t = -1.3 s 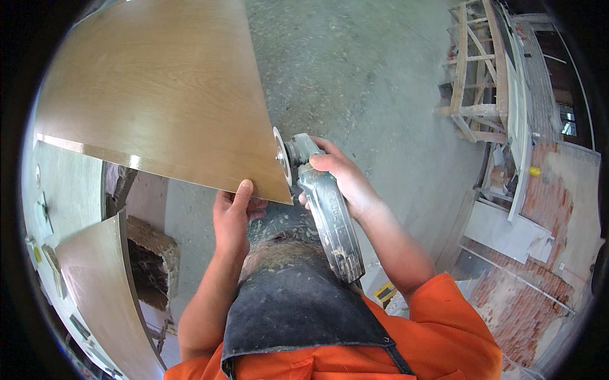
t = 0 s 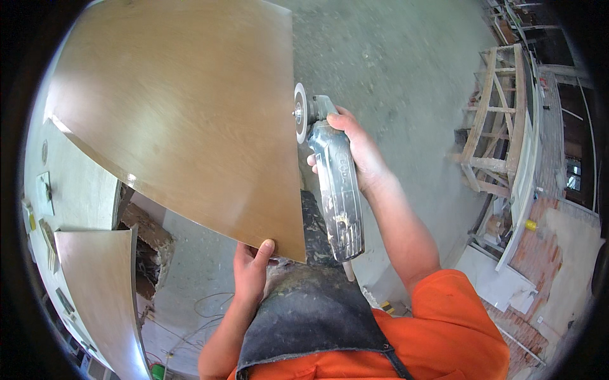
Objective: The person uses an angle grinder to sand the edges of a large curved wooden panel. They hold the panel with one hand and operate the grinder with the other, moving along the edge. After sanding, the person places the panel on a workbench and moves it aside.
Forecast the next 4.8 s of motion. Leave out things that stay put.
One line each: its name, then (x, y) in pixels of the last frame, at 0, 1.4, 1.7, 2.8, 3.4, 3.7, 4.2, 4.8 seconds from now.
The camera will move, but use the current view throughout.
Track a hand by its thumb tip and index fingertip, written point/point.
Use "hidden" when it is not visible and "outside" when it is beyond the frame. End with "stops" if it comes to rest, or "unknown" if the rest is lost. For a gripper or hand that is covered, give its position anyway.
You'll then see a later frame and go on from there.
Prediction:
angle grinder: (330, 173) (329, 96) (330, 85) (320, 89) (330, 150) (315, 111) (295, 92) (308, 147)
large glossy wooden panel: (186, 114) (183, 101) (185, 101) (175, 110) (160, 103) (155, 108) (159, 105) (162, 109)
left hand: (268, 240)/(263, 230) (270, 249)/(265, 240) (272, 252)/(263, 241) (265, 259)/(258, 249) (245, 269)/(241, 258) (241, 276)/(241, 266) (245, 279)/(248, 269) (250, 268)/(253, 258)
right hand: (331, 117)/(322, 109) (331, 38)/(308, 61) (330, 29)/(311, 52) (320, 33)/(304, 50) (336, 106)/(324, 97) (306, 84)/(319, 60) (277, 62)/(296, 38) (288, 130)/(305, 91)

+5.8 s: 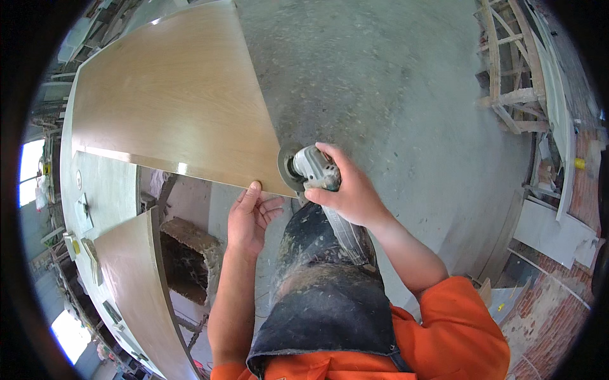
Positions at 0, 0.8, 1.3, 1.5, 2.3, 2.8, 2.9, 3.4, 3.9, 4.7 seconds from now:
angle grinder: (330, 199) (391, 159) (357, 103) (356, 99) (337, 63) (283, 54) (279, 53) (274, 49) stops
large glossy wooden panel: (171, 104) (151, 98) (149, 92) (149, 92) (149, 92) (149, 92) (149, 92) (161, 98) (163, 90) (169, 81)
left hand: (253, 183)/(267, 184) (287, 189)/(290, 190) (260, 165)/(243, 172) (222, 95)/(209, 97) (224, 135)/(213, 139) (253, 220)/(224, 216) (243, 222)/(220, 225) (257, 223)/(261, 216) (255, 223)/(261, 218) (249, 206)/(257, 205)
right hand: (310, 193)/(320, 146) (391, 123)/(398, 100) (351, 70)/(346, 72) (347, 68)/(344, 69) (326, 34)/(324, 34) (271, 14)/(273, 22) (264, 14)/(268, 21) (261, 10)/(266, 12) (260, 7)/(265, 11) (262, 14)/(271, 15)

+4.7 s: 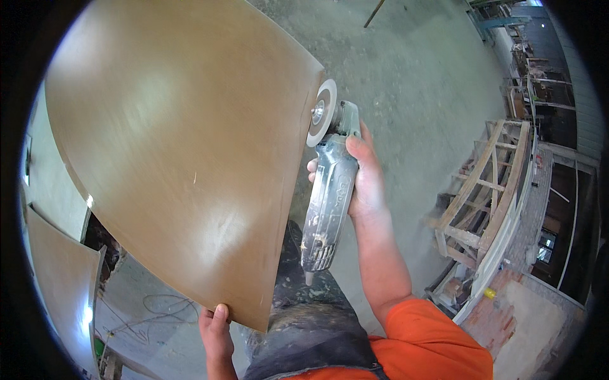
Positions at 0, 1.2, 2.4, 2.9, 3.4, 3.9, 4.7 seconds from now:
angle grinder: (329, 180) (328, 184) (315, 216) (306, 239) (317, 212) (320, 253) (311, 287)
large glossy wooden panel: (181, 138) (210, 93) (233, 113) (236, 112) (230, 118) (230, 131) (232, 131)
left hand: (220, 305)/(222, 295) (220, 263)/(225, 257) (239, 228)/(243, 228) (241, 214)/(245, 218) (240, 226)/(244, 230) (250, 225)/(252, 231) (251, 225)/(252, 229)
right hand: (352, 140)/(345, 114) (345, 152)/(339, 126) (326, 194)/(319, 173) (314, 217)/(311, 197) (328, 178)/(319, 165) (330, 220)/(323, 200) (318, 263)/(315, 240)

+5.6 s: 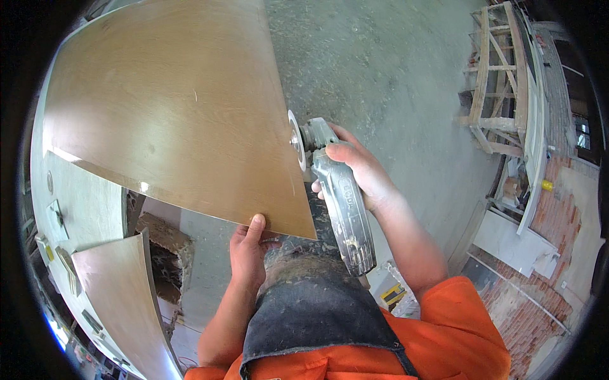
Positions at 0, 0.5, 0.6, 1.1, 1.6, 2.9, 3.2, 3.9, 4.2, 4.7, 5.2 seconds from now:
angle grinder: (337, 192) (327, 142) (324, 135) (316, 91) (308, 64) (317, 77) (327, 124) (352, 248) (348, 232) (331, 157) (317, 103)
large glossy wooden panel: (173, 109) (171, 104) (171, 104) (171, 99) (169, 100) (172, 102) (171, 101) (175, 122) (172, 114) (167, 103) (164, 100)
left hand: (257, 215)/(266, 215) (260, 221)/(267, 220) (260, 223)/(267, 220) (260, 230)/(266, 225) (261, 231)/(267, 227) (264, 231)/(269, 229) (261, 228)/(266, 224) (257, 214)/(266, 216) (258, 216)/(267, 215) (257, 223)/(266, 221) (260, 230)/(266, 226)
right hand: (331, 148)/(321, 127) (319, 91)/(311, 83) (315, 81)/(309, 76) (306, 36)/(300, 41) (301, 10)/(294, 22) (307, 25)/(300, 32) (322, 73)/(308, 69) (348, 219)/(336, 189) (341, 200)/(331, 175) (323, 104)/(313, 95) (309, 44)/(302, 46)

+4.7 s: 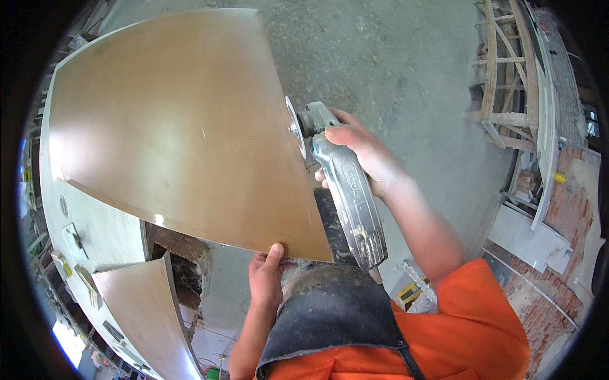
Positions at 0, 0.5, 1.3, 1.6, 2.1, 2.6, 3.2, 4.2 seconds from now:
angle grinder: (343, 182) (326, 128) (312, 69) (313, 77) (375, 162) (388, 140) (349, 163) (339, 151)
large glossy wooden panel: (176, 131) (173, 130) (182, 132) (182, 132) (171, 131) (151, 147) (196, 143) (190, 144)
left hand: (274, 243)/(283, 239) (278, 250)/(284, 244) (285, 254)/(288, 248) (283, 255)/(287, 250) (279, 250)/(284, 244) (298, 267)/(298, 259) (301, 251)/(307, 237) (312, 270)/(316, 257)
right hand: (332, 133)/(321, 117) (313, 69)/(306, 66) (297, 12)/(294, 26) (298, 21)/(297, 31) (365, 117)/(352, 107) (377, 112)/(366, 118) (376, 176)/(346, 133) (366, 165)/(335, 123)

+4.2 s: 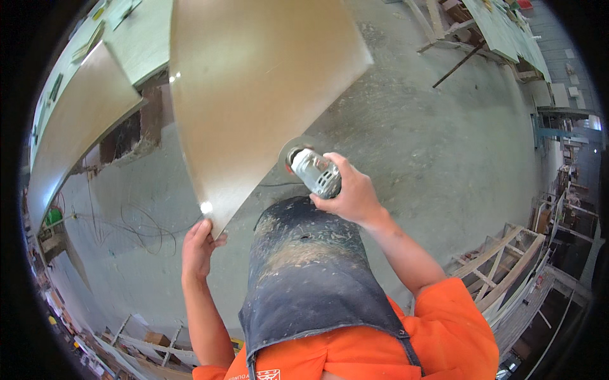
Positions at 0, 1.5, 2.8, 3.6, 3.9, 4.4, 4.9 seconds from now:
angle grinder: (312, 169) (321, 137) (385, 241) outside outside outside outside
large glossy wooden panel: (257, 76) (223, 75) outside stops
left hand: (206, 220)/(217, 220) (181, 254)/(188, 250) (407, 300)/(376, 313) outside outside outside outside
right hand: (315, 196)/(328, 153) (324, 161)/(334, 120) (409, 61)/(320, 83) outside outside/(290, 371) (308, 371)/(306, 356) (295, 353)/(289, 339)

